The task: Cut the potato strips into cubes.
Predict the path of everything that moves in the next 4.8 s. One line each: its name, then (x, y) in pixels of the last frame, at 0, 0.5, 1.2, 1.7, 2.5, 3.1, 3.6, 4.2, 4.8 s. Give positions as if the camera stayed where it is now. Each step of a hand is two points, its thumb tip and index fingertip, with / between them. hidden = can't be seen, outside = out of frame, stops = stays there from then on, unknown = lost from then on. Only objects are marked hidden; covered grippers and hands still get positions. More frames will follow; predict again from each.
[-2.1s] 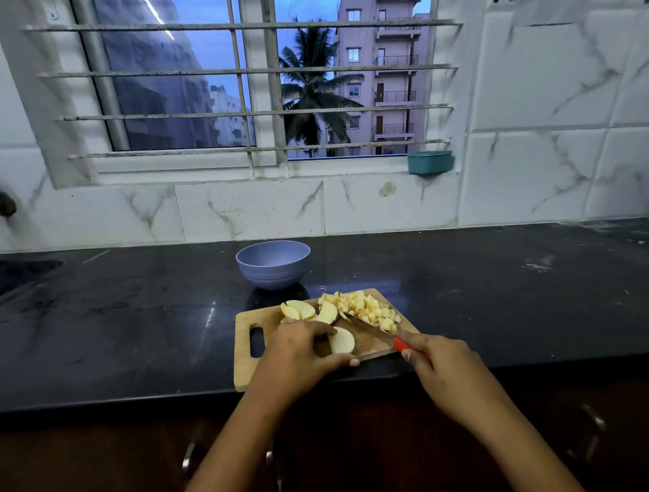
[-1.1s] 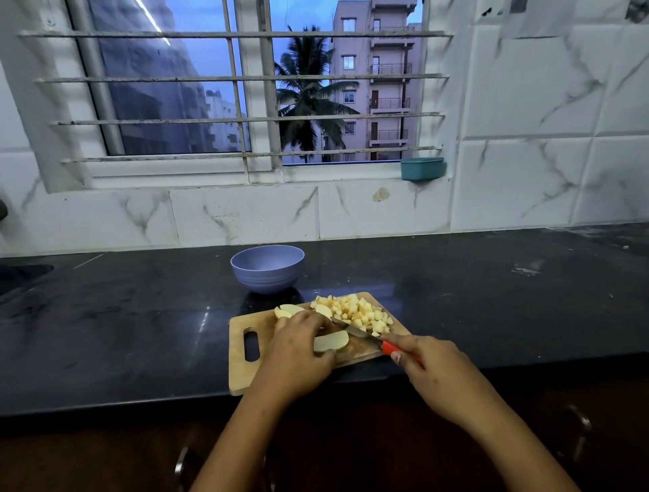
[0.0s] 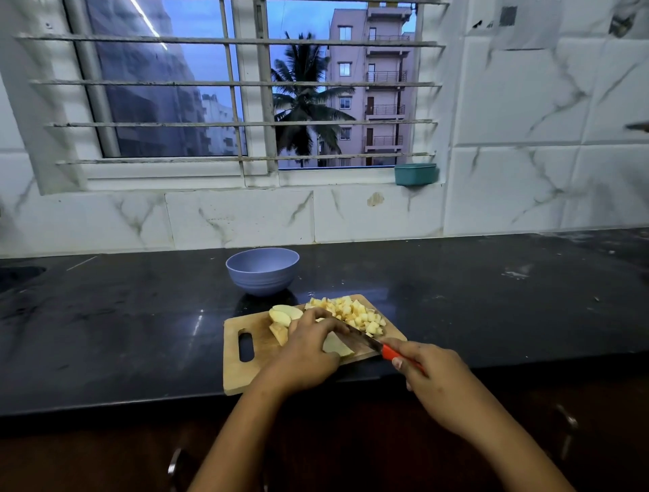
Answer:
red-handled knife: (374, 344) (364, 348) (352, 334) (353, 336) (384, 367) (373, 347) (348, 347) (351, 355) (385, 312)
left hand: (335, 352)/(352, 329) (348, 341)/(328, 324) (351, 341)/(333, 320) (348, 341)/(330, 323) (344, 340)/(325, 325) (343, 341)/(325, 324) (338, 339)/(325, 324) (339, 340)/(325, 322) (360, 351)/(333, 319)
right hand: (392, 352)/(375, 328) (384, 346)/(359, 328) (368, 342)/(359, 336) (372, 338)/(370, 342) (405, 377)/(388, 365) (389, 347)/(371, 330) (366, 358)/(348, 338) (375, 384)/(352, 338) (391, 347)/(368, 322)

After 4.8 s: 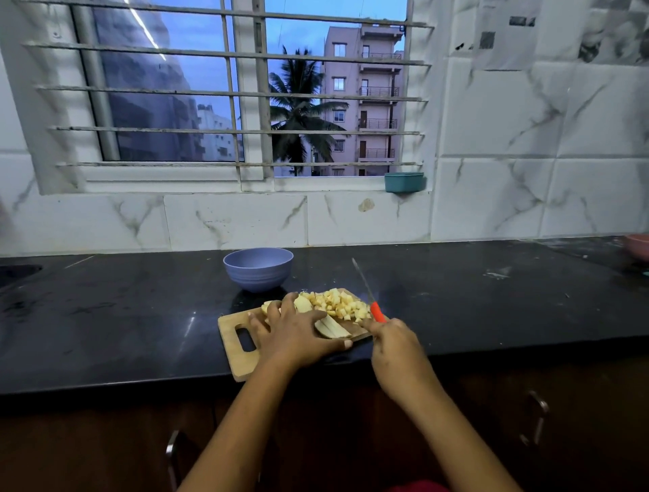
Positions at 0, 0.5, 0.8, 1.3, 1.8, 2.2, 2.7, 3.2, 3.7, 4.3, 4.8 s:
red-handled knife: (372, 301) (346, 302) (347, 298) (348, 297) (347, 298) (355, 301) (349, 329) (348, 335) (345, 334) (341, 340) (343, 340)
long potato strip: hidden hidden (336, 325) (334, 326) (336, 331) (331, 328) (329, 328) (324, 330) stops
left hand: (349, 337)/(325, 310) (338, 324)/(324, 304) (327, 321)/(320, 305) (310, 322)/(320, 304) (323, 321)/(321, 314) (322, 328)/(313, 329) (324, 328)/(316, 330) (320, 328)/(314, 326) (318, 328)/(308, 322) (314, 329)/(311, 326) (316, 328)/(309, 329)
right hand: (378, 332)/(357, 310) (341, 333)/(339, 312) (334, 335)/(338, 320) (343, 330)/(337, 324) (336, 335)/(334, 322) (366, 319)/(348, 287) (370, 347)/(352, 308) (366, 349)/(351, 311) (369, 348)/(350, 307) (367, 360)/(346, 314) (372, 359)/(350, 313)

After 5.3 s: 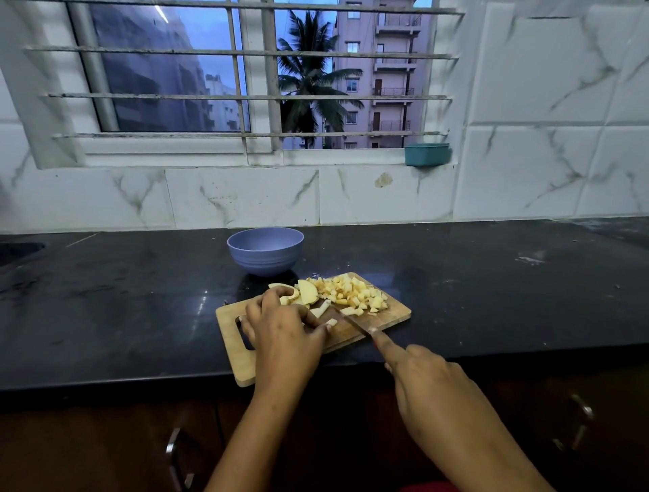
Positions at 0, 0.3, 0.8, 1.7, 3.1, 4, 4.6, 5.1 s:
red-handled knife: (361, 330) (357, 340) (362, 331) (357, 345) (388, 322) (354, 284) (367, 311) (365, 325)
thin potato strip: (321, 308) (321, 308) (321, 308) (321, 308) (320, 311) (321, 311) (334, 319) (332, 319)
left hand: (331, 320)/(320, 322) (327, 322)/(322, 318) (329, 319)/(319, 323) (326, 320)/(319, 319) (321, 314)/(306, 306) (322, 313)/(302, 308) (325, 323)/(322, 318) (319, 320)/(318, 319)
right hand: (394, 357)/(371, 302) (383, 358)/(361, 307) (396, 355)/(371, 301) (380, 357)/(359, 314) (407, 335)/(388, 299) (366, 299)/(362, 295) (382, 327)/(373, 303) (383, 330)/(366, 299)

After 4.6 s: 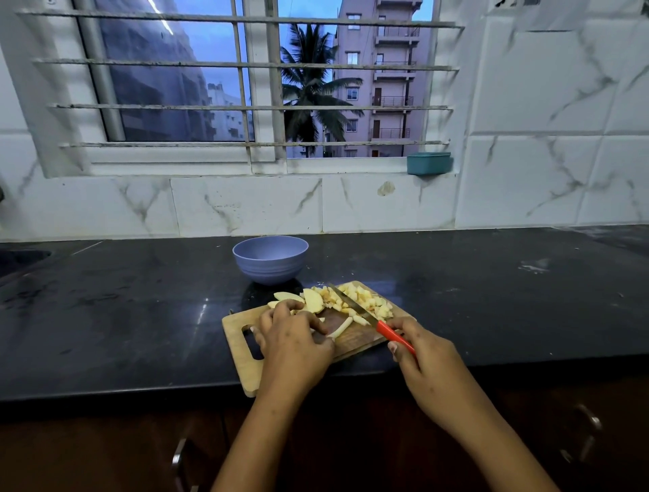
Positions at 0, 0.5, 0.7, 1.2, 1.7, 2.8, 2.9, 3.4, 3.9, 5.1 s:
red-handled knife: (373, 321) (371, 335) (372, 328) (369, 326) (364, 339) (361, 336) (365, 333) (363, 353) (384, 329) (378, 336)
left hand: (331, 332)/(328, 328) (326, 329)/(324, 328) (325, 329)/(323, 329) (325, 329)/(322, 330) (323, 328)/(322, 327) (324, 327)/(327, 326) (323, 327)/(326, 325) (325, 327)/(325, 326) (332, 322)/(326, 312) (327, 320)/(333, 309)
right hand: (389, 336)/(379, 313) (390, 340)/(372, 309) (391, 338)/(373, 305) (386, 334)/(369, 300) (382, 348)/(364, 310) (386, 356)/(367, 305) (384, 348)/(367, 302) (380, 362)/(364, 320) (401, 339)/(385, 311) (395, 351)/(383, 318)

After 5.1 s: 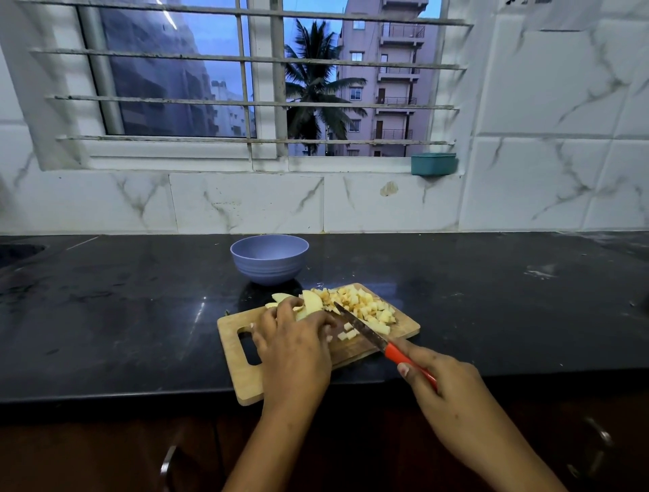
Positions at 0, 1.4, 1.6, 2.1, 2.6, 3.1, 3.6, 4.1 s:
red-handled knife: (380, 343) (385, 337) (369, 352) (355, 347) (344, 345) (350, 360) (336, 351) (330, 362)
short tapered potato strip: hidden (326, 336) (325, 337) (323, 339) (320, 341) (316, 343) (310, 347) (309, 354)
left hand: (327, 324)/(333, 312) (317, 331)/(309, 321) (321, 331)/(312, 323) (323, 330)/(312, 325) (318, 330)/(316, 324) (316, 333)/(309, 327) (306, 342)/(306, 332) (309, 345)/(304, 335)
right hand: (398, 359)/(385, 324) (401, 346)/(384, 320) (388, 354)/(371, 316) (380, 367)/(360, 315) (372, 370)/(352, 315) (370, 367)/(352, 325) (377, 390)/(348, 325) (359, 382)/(340, 375)

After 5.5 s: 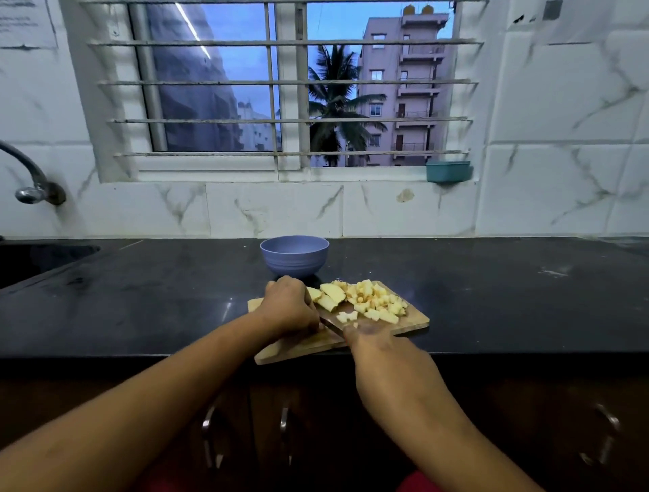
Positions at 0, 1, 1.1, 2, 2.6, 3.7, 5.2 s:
red-handled knife: (337, 329) (335, 324) (342, 319) (368, 315) (355, 316) (338, 304) (345, 320)
potato wedge with brown skin: hidden hidden hidden (300, 308) (301, 311) (289, 293) (307, 320)
left hand: (319, 321)/(312, 318) (324, 322)/(318, 321) (326, 323)/(318, 323) (293, 305)/(307, 298) (305, 309)/(298, 303) (292, 299)/(296, 296) (287, 314)/(288, 307)
right hand: (366, 347)/(342, 318) (365, 350)/(333, 299) (368, 333)/(341, 290) (387, 322)/(364, 301) (371, 327)/(350, 307) (356, 314)/(342, 293) (366, 326)/(345, 304)

